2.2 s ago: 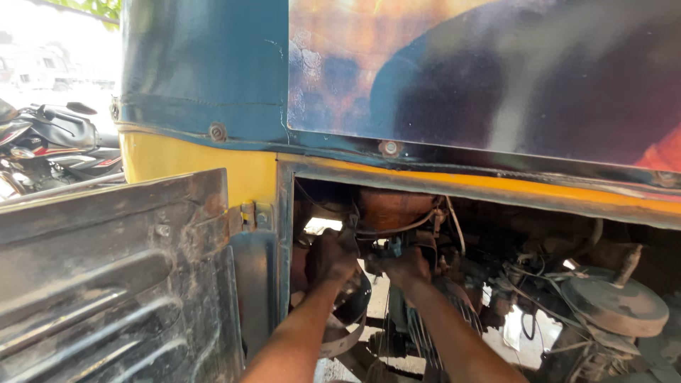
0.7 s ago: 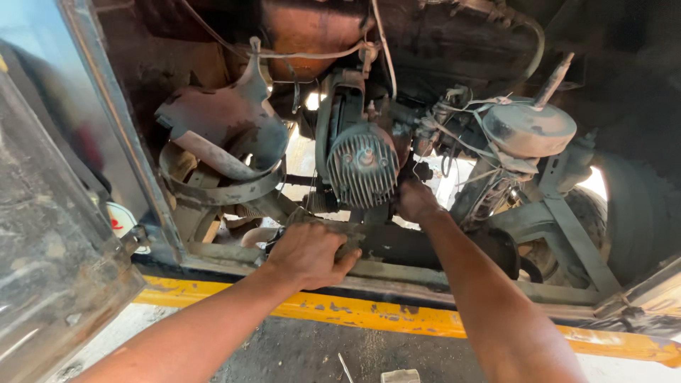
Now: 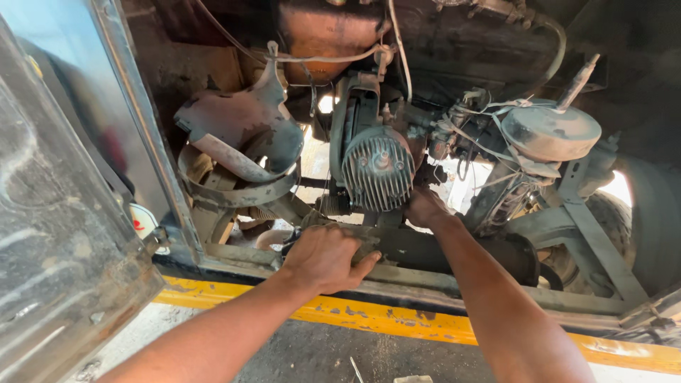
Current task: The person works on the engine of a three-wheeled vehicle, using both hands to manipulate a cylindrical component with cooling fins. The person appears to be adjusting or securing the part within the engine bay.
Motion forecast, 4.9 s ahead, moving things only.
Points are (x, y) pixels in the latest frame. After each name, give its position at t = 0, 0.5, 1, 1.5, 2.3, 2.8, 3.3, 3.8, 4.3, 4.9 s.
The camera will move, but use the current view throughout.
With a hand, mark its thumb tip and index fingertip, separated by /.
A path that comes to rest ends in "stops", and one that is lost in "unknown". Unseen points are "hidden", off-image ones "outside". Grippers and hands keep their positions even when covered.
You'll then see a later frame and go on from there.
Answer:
left hand: (373, 258)/(338, 267) (372, 260)/(341, 262) (373, 259)/(339, 263) (376, 257)/(345, 260) (377, 262)/(345, 262) (374, 148)/(364, 142) (370, 156)/(361, 150) stops
right hand: (404, 210)/(404, 199) (405, 210)/(404, 195) (418, 211)/(424, 202) (407, 207)/(411, 198) (405, 220)/(410, 212) (411, 209)/(411, 203) (406, 205)/(407, 192) (408, 207)/(405, 196) (410, 218)/(416, 207) (405, 204)/(401, 191)

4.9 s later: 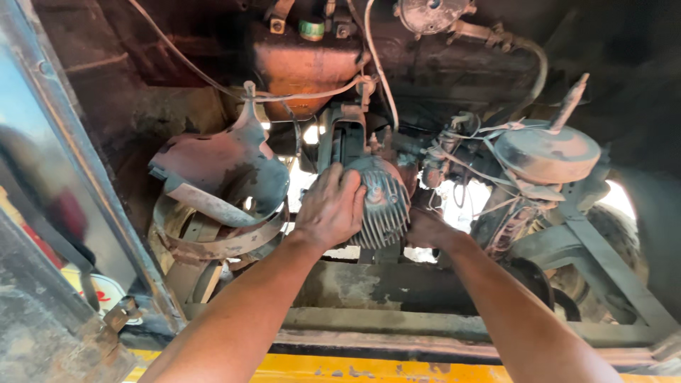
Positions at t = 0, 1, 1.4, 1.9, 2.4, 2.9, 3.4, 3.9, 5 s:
small metal wrench: hidden hidden (409, 238) (410, 234) (411, 230) (410, 236) (419, 261) hidden hidden
right hand: (405, 236)/(400, 222) (397, 244)/(410, 233) (419, 239)/(424, 244) (403, 240)/(409, 241) (413, 238)/(419, 248) (406, 224)/(408, 236) (401, 247)/(405, 256) (411, 229)/(414, 229) (415, 229)/(420, 233)

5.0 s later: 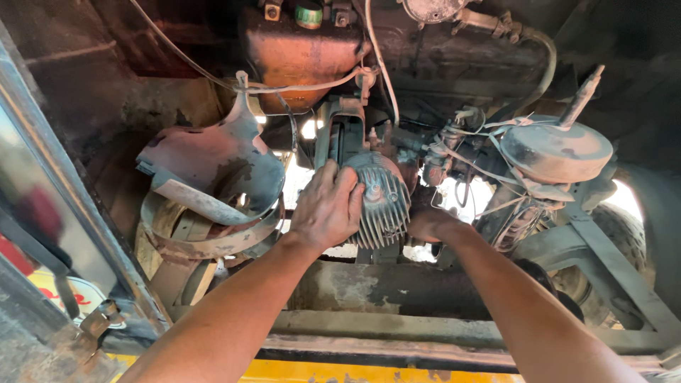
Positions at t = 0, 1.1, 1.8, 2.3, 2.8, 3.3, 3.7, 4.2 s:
small metal wrench: hidden (413, 224) (404, 237) (410, 243) (416, 250) (422, 258) hidden hidden
right hand: (416, 230)/(421, 234) (421, 242)/(426, 245) (404, 232)/(410, 239) (403, 229)/(407, 231) (403, 230)/(407, 227) (402, 242)/(404, 248) (409, 235)/(418, 233) (410, 237)/(415, 236)

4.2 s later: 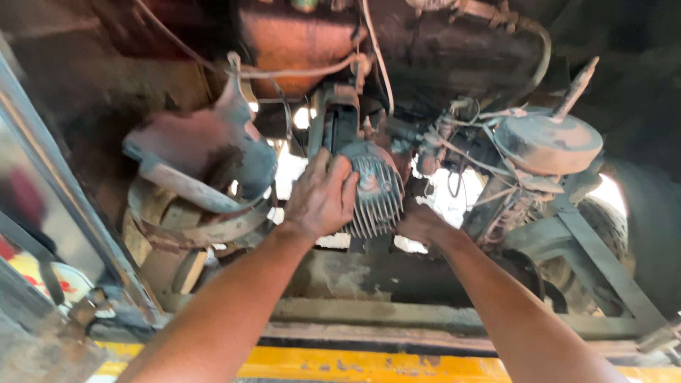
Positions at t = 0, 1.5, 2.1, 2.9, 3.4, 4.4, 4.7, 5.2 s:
right hand: (400, 228)/(405, 227) (391, 235)/(399, 237) (395, 220)/(396, 223) (401, 226)/(408, 224) (398, 223)/(396, 221) (388, 221)/(392, 222) (387, 237)/(393, 238) (395, 220)/(396, 220)

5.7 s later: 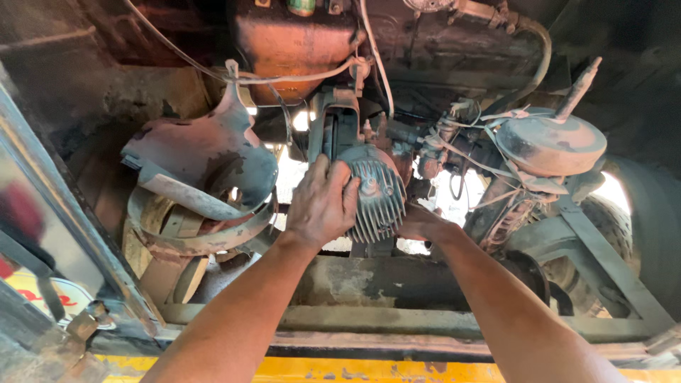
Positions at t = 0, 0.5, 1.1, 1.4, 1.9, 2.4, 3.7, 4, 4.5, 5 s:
small metal wrench: hidden hidden (410, 248) (405, 229) (403, 230) (401, 231) hidden hidden hidden (403, 228)
right hand: (391, 223)/(389, 209) (388, 224)/(385, 226) (395, 235)/(393, 239) (403, 230)/(409, 231) (398, 228)/(398, 218) (405, 236)/(404, 222) (402, 230)/(405, 224) (393, 217)/(396, 216) (391, 233)/(391, 220) (403, 231)/(412, 233)

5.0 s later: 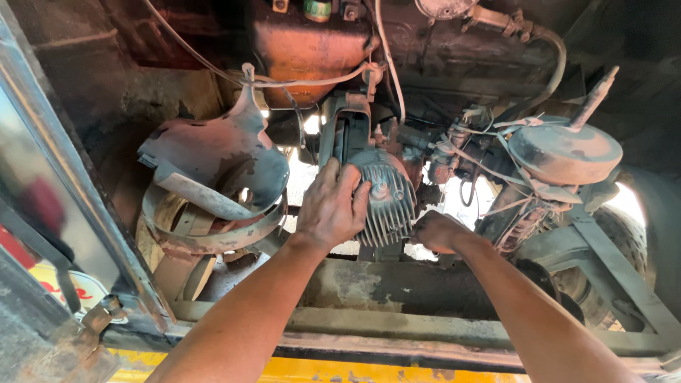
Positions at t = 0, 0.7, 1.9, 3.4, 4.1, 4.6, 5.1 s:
small metal wrench: (412, 235) (420, 261) hidden hidden hidden hidden hidden
right hand: (413, 237)/(421, 240) (393, 238)/(394, 234) (403, 230)/(401, 221) (415, 234)/(414, 229) (410, 236)/(417, 237) (406, 239)/(405, 231) (410, 237)/(409, 230)

